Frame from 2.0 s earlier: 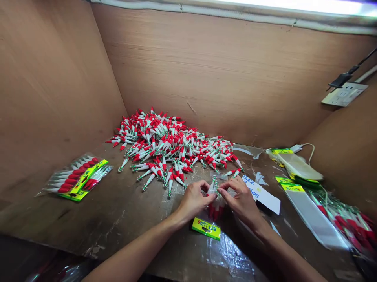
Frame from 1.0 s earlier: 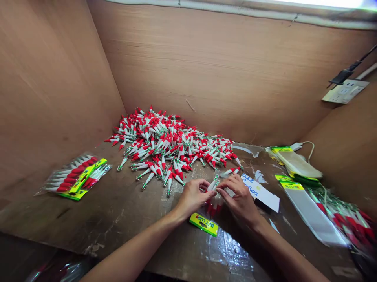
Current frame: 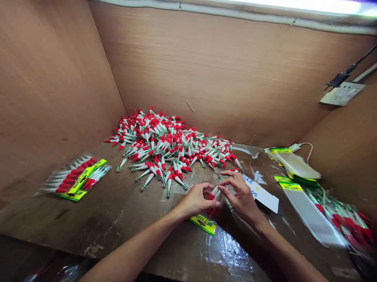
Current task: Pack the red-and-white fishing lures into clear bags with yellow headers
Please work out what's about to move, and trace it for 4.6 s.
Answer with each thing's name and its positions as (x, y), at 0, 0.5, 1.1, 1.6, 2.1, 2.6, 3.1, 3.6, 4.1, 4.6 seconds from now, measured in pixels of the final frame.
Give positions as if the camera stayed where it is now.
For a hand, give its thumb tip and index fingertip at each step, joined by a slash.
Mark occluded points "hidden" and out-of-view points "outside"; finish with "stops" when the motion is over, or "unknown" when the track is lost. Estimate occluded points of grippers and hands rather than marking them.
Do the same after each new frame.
clear bag of lures with yellow header: (209, 208) (211, 208) (212, 207) (216, 216) (213, 198) (209, 199) (208, 201) (204, 205) stops
left hand: (221, 206)/(219, 192) (221, 204)/(220, 191) (220, 199)/(219, 197) (220, 205)/(222, 193) (216, 193)/(212, 176) (217, 189)/(212, 190) (216, 192)/(211, 193) (214, 197)/(211, 193) (208, 195)/(208, 180) (207, 195)/(207, 181)
right hand: (221, 186)/(220, 187) (224, 185)/(221, 179) (222, 184)/(216, 181) (221, 187)/(215, 185) (215, 188)/(213, 187) (221, 184)/(218, 175) (227, 184)/(226, 186) (225, 193)/(225, 195) (221, 197)/(221, 198) (220, 196)/(221, 198)

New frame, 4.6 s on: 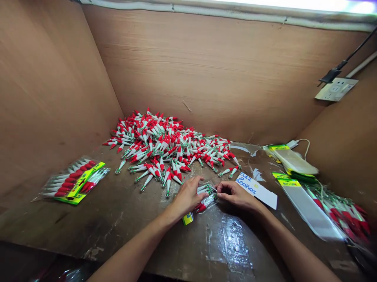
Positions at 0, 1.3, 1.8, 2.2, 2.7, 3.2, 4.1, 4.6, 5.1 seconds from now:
clear bag of lures with yellow header: (201, 203) (201, 204) (200, 207) (201, 207) (202, 209) (198, 210) (208, 196) (210, 195) (203, 198)
left hand: (206, 194)/(206, 180) (204, 199)/(207, 188) (205, 202)/(203, 194) (208, 203)/(209, 190) (209, 204)/(214, 187) (208, 205)/(211, 185) (211, 184)/(209, 186) (209, 183)/(204, 185) (213, 188)/(210, 186)
right hand: (218, 195)/(219, 196) (218, 190)/(215, 193) (218, 197)/(215, 199) (218, 199)/(215, 200) (219, 202)/(216, 201) (215, 200)/(215, 202) (214, 188)/(213, 192) (216, 187)/(217, 192) (219, 182)/(218, 179)

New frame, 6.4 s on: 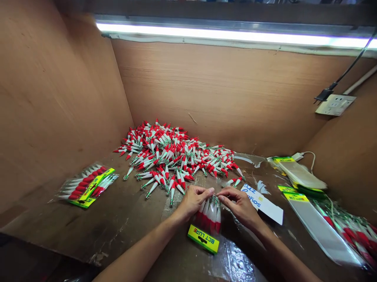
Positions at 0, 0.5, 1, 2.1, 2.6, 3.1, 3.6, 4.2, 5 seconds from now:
clear bag of lures with yellow header: (208, 220) (209, 220) (211, 222) (214, 229) (218, 231) (221, 232) (221, 230) (221, 233) (222, 239)
left hand: (214, 191)/(213, 199) (214, 191)/(210, 197) (215, 193)/(209, 197) (214, 190)/(215, 193) (211, 201)/(213, 208) (219, 197)/(223, 197) (221, 194)/(223, 193) (217, 200)/(216, 203) (218, 217)/(223, 209)
right hand: (221, 195)/(218, 197) (221, 195)/(219, 200) (219, 196)/(219, 198) (218, 197)/(219, 198) (216, 195)/(212, 196) (292, 208)/(285, 210) (302, 242)/(293, 227) (226, 203)/(223, 204) (230, 213)/(223, 211)

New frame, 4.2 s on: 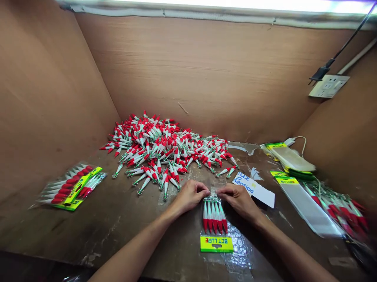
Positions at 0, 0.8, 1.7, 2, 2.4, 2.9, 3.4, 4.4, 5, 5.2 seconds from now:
clear bag of lures with yellow header: (215, 222) (215, 226) (218, 226) (200, 224) (85, 170) (89, 166) stops
white cardboard sleeve with blue lettering: (254, 190) (254, 190) (247, 187) (249, 188) (220, 211) (215, 205) (215, 203) (212, 199) (217, 197) (216, 198)
red-and-white fishing lure: (222, 172) (222, 172) (222, 172) (222, 172) (222, 172) (224, 171) (226, 177) (221, 205) (218, 205) (219, 204)
red-and-white fishing lure: (230, 172) (230, 172) (230, 172) (230, 172) (230, 172) (230, 172) (230, 172) (230, 172) (242, 177) (230, 191)
left hand: (210, 191)/(209, 194) (212, 207)/(216, 199) (219, 259)/(230, 205) (196, 248)/(207, 207) (127, 171)/(108, 150) (206, 217)/(214, 189) (206, 216)/(214, 190) (206, 213)/(212, 184) (207, 212)/(209, 180) (207, 212)/(211, 181)
right hand: (219, 194)/(216, 195) (223, 202)/(216, 201) (249, 197)/(250, 177) (256, 198)/(250, 184) (228, 200)/(224, 194) (235, 170)/(234, 172) (230, 178)/(232, 179) (228, 202)/(221, 201) (249, 179)/(241, 175) (238, 194)/(231, 190)

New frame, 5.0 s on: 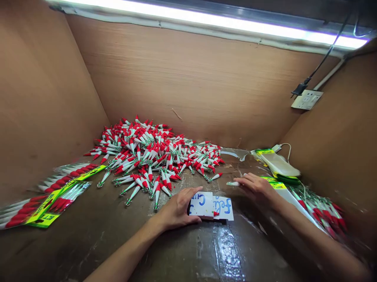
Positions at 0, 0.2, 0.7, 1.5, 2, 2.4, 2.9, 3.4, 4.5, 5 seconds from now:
red-and-white fishing lure: (235, 184) (223, 198) (212, 208) (211, 220) (211, 213) hidden hidden hidden hidden hidden
red-and-white fishing lure: (216, 177) (216, 177) (216, 177) (216, 182) (223, 201) (214, 206) (212, 202) hidden hidden hidden
red-and-white fishing lure: hidden hidden hidden hidden hidden hidden hidden hidden (226, 146) (227, 196)
right hand: (242, 186)/(234, 182) (231, 202)/(224, 198) (215, 209)/(211, 207) (219, 180)/(219, 180) (229, 206)/(227, 204) (213, 201)/(209, 201) (215, 196)/(213, 199) (187, 160)/(189, 161) (231, 150)/(231, 151) (234, 195)/(232, 195)

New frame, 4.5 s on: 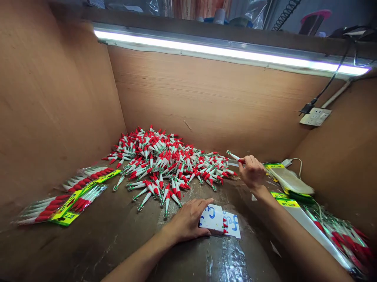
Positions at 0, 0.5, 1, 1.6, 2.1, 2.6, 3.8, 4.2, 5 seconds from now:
red-and-white fishing lure: (236, 157) (237, 209) (227, 215) (230, 210) hidden hidden hidden hidden hidden
red-and-white fishing lure: hidden hidden hidden (244, 175) (237, 209) (227, 210) hidden hidden hidden
empty clear bag with yellow header: (303, 224) (303, 224) (303, 224) (303, 224) (303, 224) (303, 224) (268, 199) (202, 242) (197, 197)
left hand: (209, 238)/(215, 200) (210, 235)/(214, 199) (211, 234)/(215, 198) (212, 232)/(217, 199) (213, 232)/(217, 200) (211, 235)/(217, 203) (217, 211)/(218, 196) (215, 215)/(212, 209) (193, 185)/(198, 193)
right hand: (242, 161)/(242, 163) (245, 208)/(243, 209) (226, 213)/(222, 213) (243, 178)/(240, 175) (245, 212)/(239, 210) (228, 211)/(223, 212) (275, 208)/(268, 206) (233, 237)/(221, 233) (212, 221)/(205, 208)

